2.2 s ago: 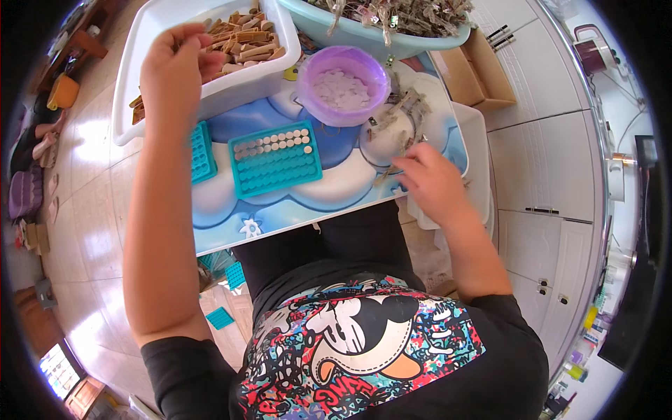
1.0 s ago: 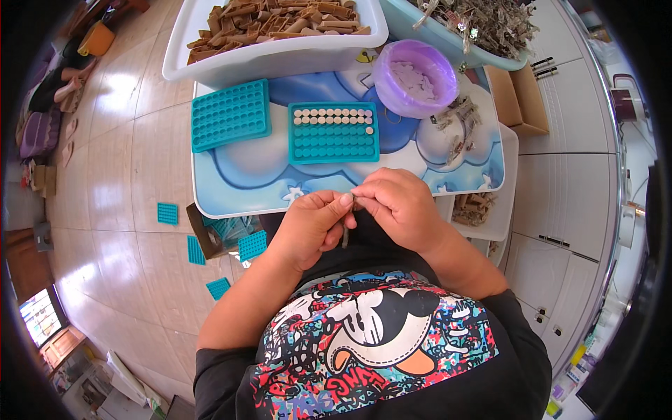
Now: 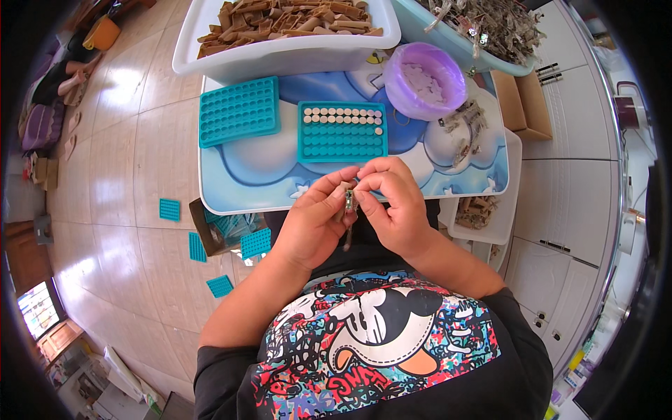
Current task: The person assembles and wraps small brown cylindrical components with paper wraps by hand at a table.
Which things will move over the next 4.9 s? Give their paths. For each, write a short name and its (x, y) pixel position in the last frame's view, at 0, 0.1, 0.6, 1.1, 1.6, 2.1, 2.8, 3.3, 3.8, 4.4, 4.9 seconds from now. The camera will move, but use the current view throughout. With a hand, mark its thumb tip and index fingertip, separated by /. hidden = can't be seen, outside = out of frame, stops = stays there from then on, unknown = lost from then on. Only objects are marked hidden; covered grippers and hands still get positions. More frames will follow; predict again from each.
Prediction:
brown plastic shell base: (345, 199) (346, 200) (346, 200) (344, 203) (334, 191) (333, 191) (333, 188) stops
LED wire string with circuit board: (350, 213) (352, 211) (347, 211) (351, 234) (350, 233) (349, 233) (345, 218) (339, 213) stops
silver button battery: (378, 131) (378, 131) (378, 131) (378, 131) (378, 131) (378, 131) (379, 124) (335, 172) (333, 171) (333, 177) hidden
silver button battery: (370, 121) (370, 121) (370, 121) (370, 121) (370, 121) (370, 121) (370, 121) (370, 121) (370, 121) (367, 118) (334, 170)
silver button battery: (362, 120) (362, 120) (362, 120) (362, 120) (362, 120) (362, 120) (362, 120) (362, 120) (362, 120) (362, 119) (336, 167)
left hand: (337, 184)/(352, 170) (336, 185)/(348, 169) (334, 180)/(349, 169) (337, 184)/(350, 177) (321, 175)/(329, 167) (319, 176)/(328, 167) (322, 172)/(332, 165) (324, 168)/(334, 161) stops
right hand: (358, 195)/(366, 190) (361, 192)/(368, 188) (358, 190)/(365, 187) (354, 195)/(363, 188) (348, 214)/(358, 208) (347, 215)/(345, 207) (384, 135)/(386, 126) (345, 179)/(350, 173) (341, 181)/(345, 172) (368, 125)/(371, 120) (344, 173)/(348, 166)

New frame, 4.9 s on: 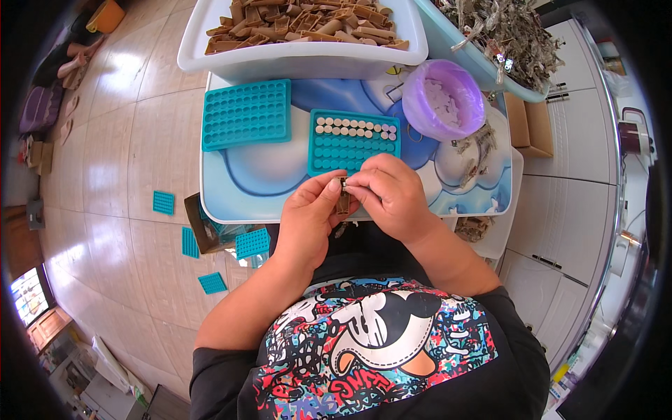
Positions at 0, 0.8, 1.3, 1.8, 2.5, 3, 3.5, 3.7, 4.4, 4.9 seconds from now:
LED wire string with circuit board: (342, 227) (342, 228) (342, 229) (341, 229) (346, 230) (347, 229) (347, 229) (348, 230) (354, 231) (356, 230)
brown plastic shell half: hidden hidden hidden hidden (366, 11) (379, 4) (362, 20) hidden hidden hidden
brown rounded shell cover: hidden hidden hidden hidden hidden hidden hidden (344, 17) (377, 13) outside
right hand: (354, 188)/(360, 183) (355, 184)/(363, 178) (355, 184)/(357, 180) (358, 194)/(354, 186) (386, 35)/(380, 22) (382, 8)/outside (369, 29)/(371, 18) (353, 11)/outside (383, 29)/(380, 3) outside

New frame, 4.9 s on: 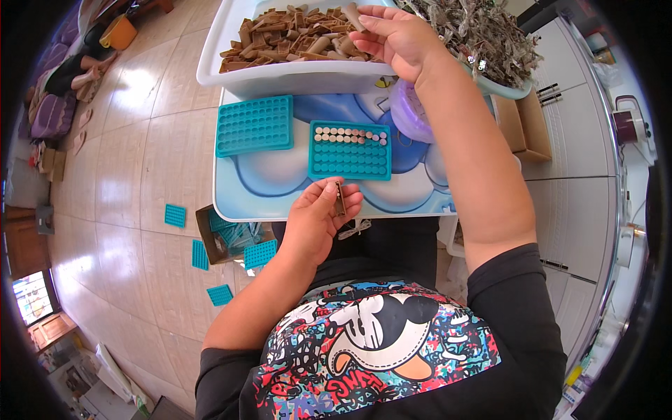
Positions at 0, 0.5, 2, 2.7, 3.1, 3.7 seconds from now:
brown plastic shell base: (338, 201) (340, 199) (348, 208) (349, 213) stops
LED wire string with circuit board: (354, 229) (353, 225) (352, 244) (354, 246) stops
brown rounded shell cover: (354, 18) (352, 174) (404, 182) (357, 212) (352, 215) (352, 216)
left hand: (330, 183)/(341, 181) (331, 182)/(343, 177) (344, 192)/(349, 190) (342, 190)/(358, 190) (334, 188)/(360, 193) (332, 187)/(362, 196)
right hand: (359, 15)/(353, 12) (366, 182)/(353, 150) (354, 235)/(354, 220) (364, 234)/(365, 185) (356, 236)/(355, 190) (357, 239)/(355, 193)

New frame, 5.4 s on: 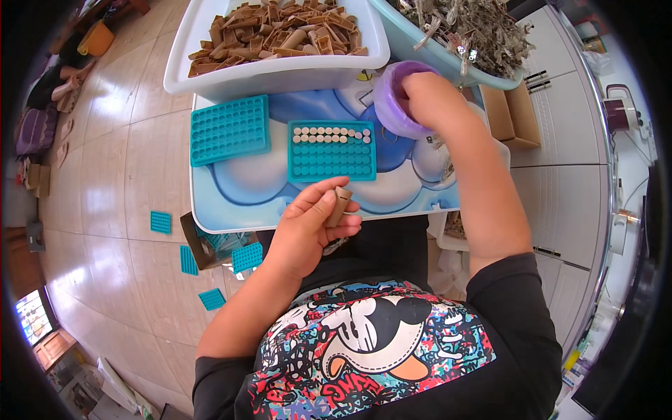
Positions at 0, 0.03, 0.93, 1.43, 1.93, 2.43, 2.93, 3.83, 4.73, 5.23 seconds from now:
small clear plastic tab: hidden hidden (354, 178) (335, 194) (333, 192) hidden hidden hidden hidden hidden
left hand: (331, 194)/(342, 179) (330, 194)/(341, 179) (325, 191)/(338, 186) (318, 186)/(345, 183) (319, 187)/(345, 185) (322, 187)/(346, 184) (322, 186)/(345, 182) (329, 41)/(300, 38) (346, 185)/(352, 190) (391, 210)/(393, 206)
right hand: (410, 98)/(410, 96) (409, 98)/(409, 95) (361, 183)/(362, 178) (347, 199)/(344, 192) (346, 198)/(342, 188) (345, 196)/(344, 191) (344, 196)/(346, 191) (520, 205)/(524, 203) (468, 181)/(467, 179) (457, 164)/(452, 169)

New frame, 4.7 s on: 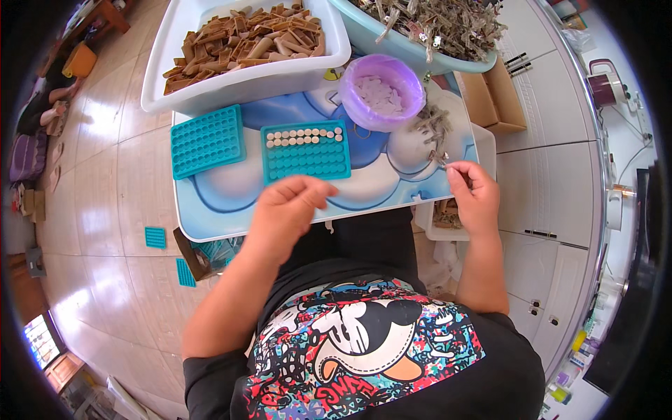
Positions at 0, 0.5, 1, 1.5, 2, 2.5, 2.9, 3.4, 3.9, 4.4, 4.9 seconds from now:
LED wire string with circuit board: hidden hidden hidden hidden hidden hidden hidden (412, 145) (410, 155) (413, 171) (408, 168)
left hand: (320, 183)/(328, 188) (370, 205)/(373, 201) (405, 172)/(403, 144) (401, 149)/(394, 145) (415, 167)/(404, 156) (415, 154)/(407, 149) (414, 159)/(410, 160) (409, 154)/(396, 151) (399, 142)/(405, 149) (404, 154)/(404, 162) (400, 152)/(400, 158)
right hand: (448, 170)/(448, 167) (436, 154)/(432, 159) (430, 151)/(421, 139) (432, 148)/(426, 139) (438, 136)/(433, 131) (433, 141)/(428, 135) (431, 138)/(429, 127) (425, 141)/(430, 139) (428, 139)/(434, 136) (426, 134)/(432, 133) (422, 137)/(429, 137)

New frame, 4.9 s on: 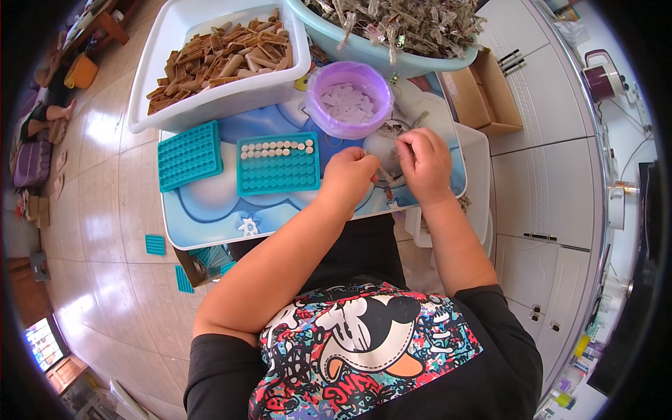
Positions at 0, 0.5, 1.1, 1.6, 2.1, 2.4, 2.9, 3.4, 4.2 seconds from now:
LED wire string with circuit board: (384, 175) (384, 169) (376, 166) (380, 158) (383, 159) (378, 155) (370, 167) (376, 177) (319, 249)
left hand: (375, 159)/(375, 165) (377, 157)/(378, 158) (366, 157)/(373, 155) (380, 156)/(386, 152) (380, 157)/(382, 148) (372, 158)/(374, 150) (362, 155)/(368, 148) (364, 165)/(363, 167) (297, 235)/(295, 215)
right hand: (397, 143)/(404, 141) (390, 143)/(399, 142) (398, 148)/(403, 144) (391, 159)/(382, 166) (386, 164)/(382, 161) (388, 166)/(392, 162) (386, 170)/(391, 167) (382, 174)/(392, 170) (323, 192)/(314, 192)

